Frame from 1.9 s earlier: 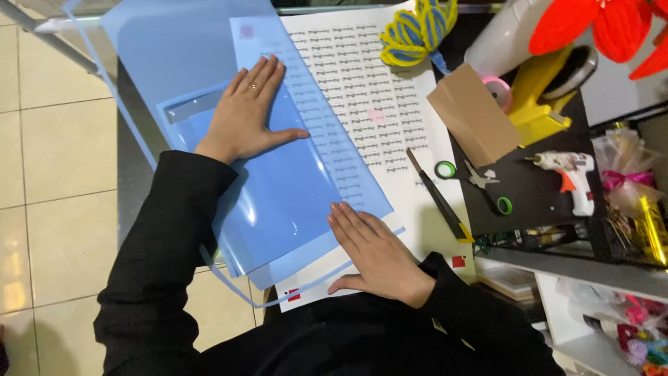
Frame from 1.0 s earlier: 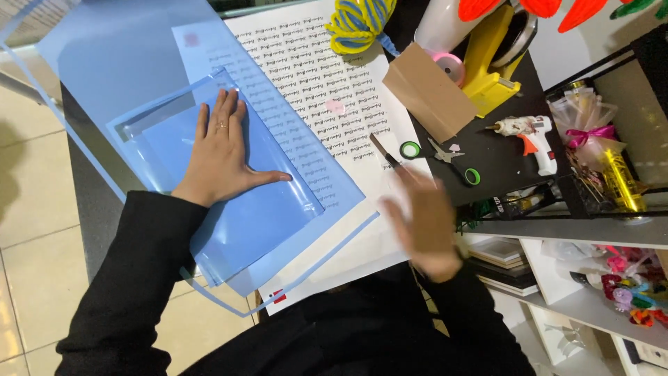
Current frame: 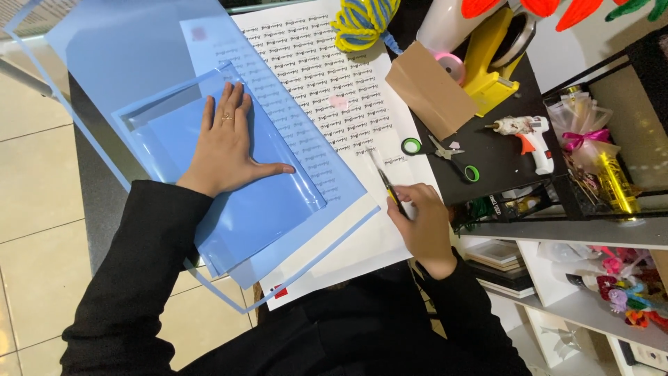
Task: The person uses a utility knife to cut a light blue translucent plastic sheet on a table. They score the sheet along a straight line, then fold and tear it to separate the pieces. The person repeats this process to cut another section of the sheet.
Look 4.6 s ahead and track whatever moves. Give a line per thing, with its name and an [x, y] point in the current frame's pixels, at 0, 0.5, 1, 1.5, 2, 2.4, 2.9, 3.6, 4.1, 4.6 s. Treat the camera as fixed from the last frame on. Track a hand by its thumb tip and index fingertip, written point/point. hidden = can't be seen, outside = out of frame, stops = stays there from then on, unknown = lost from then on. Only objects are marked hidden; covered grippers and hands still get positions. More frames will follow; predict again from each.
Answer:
black and yellow utility knife: [394, 195] [370, 224] [365, 225] [365, 225] [358, 228] [351, 221] [348, 216] [348, 213] [347, 208] [352, 207]
left hand: [296, 172]/[250, 99] [295, 171]/[251, 99] [295, 171]/[251, 99] [295, 173]/[249, 101] [297, 177]/[261, 119] [308, 193]/[258, 111] stops
right hand: [389, 201]/[395, 193] [382, 234]/[371, 224] [378, 235]/[369, 228] [369, 239]/[359, 226] [353, 235]/[348, 227] [351, 232]/[348, 225] [353, 228]/[347, 221] [356, 224]/[349, 216] [354, 218]/[347, 209] [362, 215]/[347, 209]

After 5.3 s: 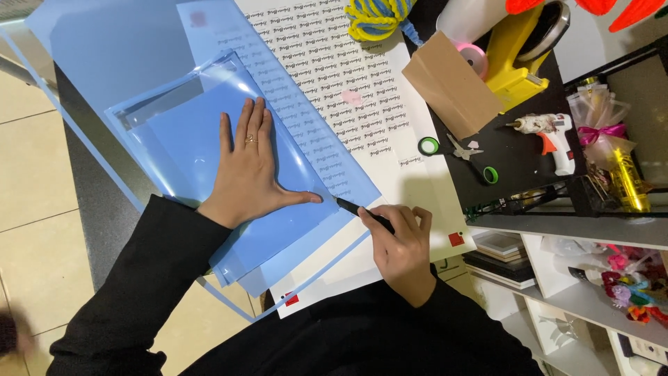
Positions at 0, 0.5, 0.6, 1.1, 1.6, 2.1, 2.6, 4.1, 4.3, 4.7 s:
black and yellow utility knife: [371, 216] [368, 209] [365, 206] [361, 198] [355, 186] [355, 191] [354, 185] [343, 156] stops
left hand: [321, 202]/[266, 108] [321, 202]/[266, 108] [320, 202]/[265, 108] [320, 202]/[265, 107] [319, 203]/[264, 108] [319, 203]/[264, 108] [322, 204]/[267, 115] [322, 198]/[267, 114] [297, 151]/[267, 113] [301, 162]/[248, 82]
right hand: [377, 220]/[359, 211] [374, 214]/[359, 205] [371, 211]/[355, 203] [370, 204]/[351, 194] [362, 191]/[343, 181] [410, 256]/[393, 235] [350, 199]/[338, 187] [340, 169]/[331, 160] stops

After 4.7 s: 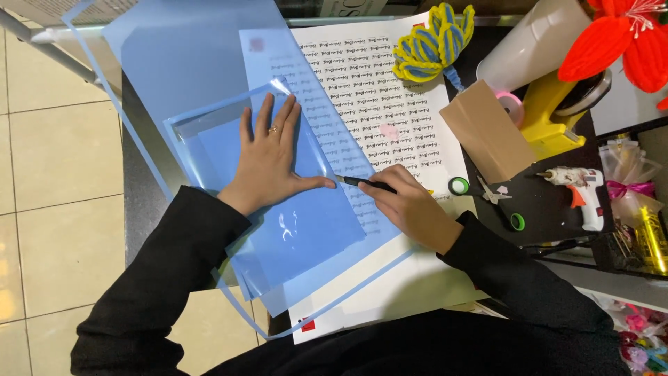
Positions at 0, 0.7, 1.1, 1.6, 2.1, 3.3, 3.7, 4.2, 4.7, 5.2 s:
black and yellow utility knife: [378, 186] [373, 175] [368, 159] [357, 130] [357, 130] [328, 72] [371, 105] stops
left hand: [337, 187]/[298, 107] [337, 190]/[296, 101] [336, 190]/[296, 102] [337, 188]/[296, 100] [325, 156]/[286, 91] [324, 155]/[285, 85] [318, 140]/[267, 75] [268, 116]/[273, 120] [267, 94]/[270, 86] [278, 109]/[253, 79]
right hand: [375, 195]/[364, 190] [370, 185]/[359, 179] [366, 170]/[354, 163] [355, 141]/[341, 136] [356, 140]/[342, 137] [335, 84]/[323, 72] [340, 191]/[333, 160] [348, 178]/[345, 165] [348, 154]/[344, 131] [311, 107]/[302, 89]

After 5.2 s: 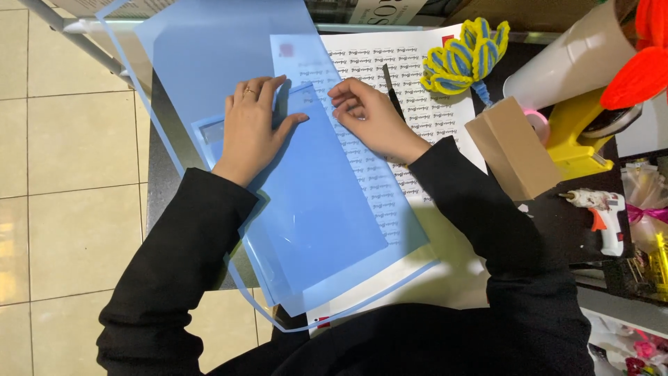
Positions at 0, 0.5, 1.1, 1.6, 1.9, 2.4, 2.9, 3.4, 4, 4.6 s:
folded blue translucent plastic sheet: [291, 193] [291, 193] [291, 193] [291, 193] [291, 193] [295, 195] [297, 194] [294, 210] [298, 208] [298, 202]
small blue translucent plastic piece: [292, 191] [291, 192] [284, 188] [278, 194] [278, 192] [511, 228] [518, 217] [509, 242] stops
left hand: [306, 114]/[283, 82] [294, 98]/[293, 102] [277, 81]/[281, 90] [267, 71]/[271, 81] [258, 68]/[267, 75] [280, 140]/[254, 79] [277, 151]/[264, 98] [264, 128]/[270, 121] [231, 144]/[263, 135] [276, 141]/[251, 98]
right hand: [339, 113]/[332, 95] [315, 104]/[313, 85] [335, 165]/[340, 158] [380, 243]/[379, 233] [379, 234]/[381, 235] [618, 222]/[624, 231] [577, 220]/[639, 207] [495, 226]/[494, 192] [342, 203]/[348, 149] [366, 231]/[374, 187]

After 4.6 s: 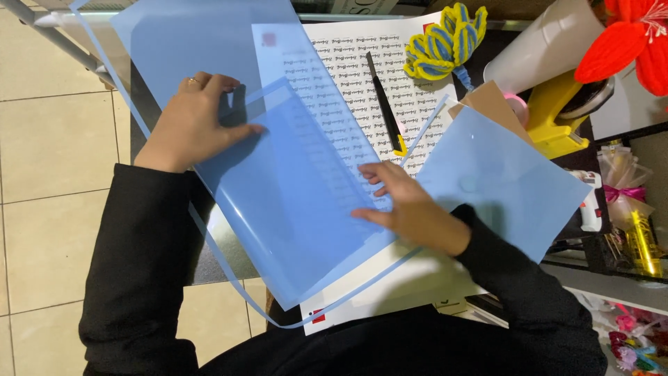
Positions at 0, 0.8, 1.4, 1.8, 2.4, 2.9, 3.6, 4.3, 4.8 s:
folded blue translucent plastic sheet: [287, 193] [292, 197] [362, 130] [351, 121] [355, 115] stops
left hand: [263, 131]/[235, 88] [229, 152]/[215, 141] [277, 98]/[279, 85] [265, 85]/[257, 97] [249, 73]/[256, 68] [248, 68]/[258, 71] [249, 69]/[259, 68] [241, 65]/[248, 76] [244, 66]/[248, 87]
right hand: [357, 217]/[363, 174] [371, 210]/[371, 192] [446, 99]/[463, 73] [443, 93]/[461, 63] [456, 78]/[464, 58] [462, 71]/[469, 55] [463, 73]/[470, 54] [469, 71]/[472, 66] [469, 71]/[476, 70]

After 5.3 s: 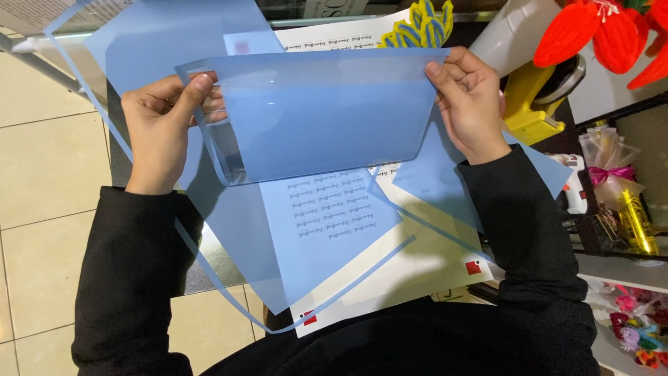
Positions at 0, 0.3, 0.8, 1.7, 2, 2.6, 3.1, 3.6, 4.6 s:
folded blue translucent plastic sheet: [315, 115] [315, 115] [314, 115] [265, 144] [264, 213] stops
left hand: [205, 78]/[207, 108] [207, 78]/[216, 84] [204, 78]/[215, 82] [120, 220]/[145, 209] [179, 286]/[198, 286] [210, 263]/[213, 253] [224, 250]/[216, 216] [209, 231]/[209, 195] [195, 220]/[203, 186]
right hand: [433, 67]/[442, 63] [429, 69]/[436, 65] [428, 69]/[438, 66] [413, 137]/[406, 139] [371, 217]/[358, 224] [329, 222]/[314, 219] [304, 217]/[269, 208] [301, 218]/[264, 207] [247, 226]/[240, 161]

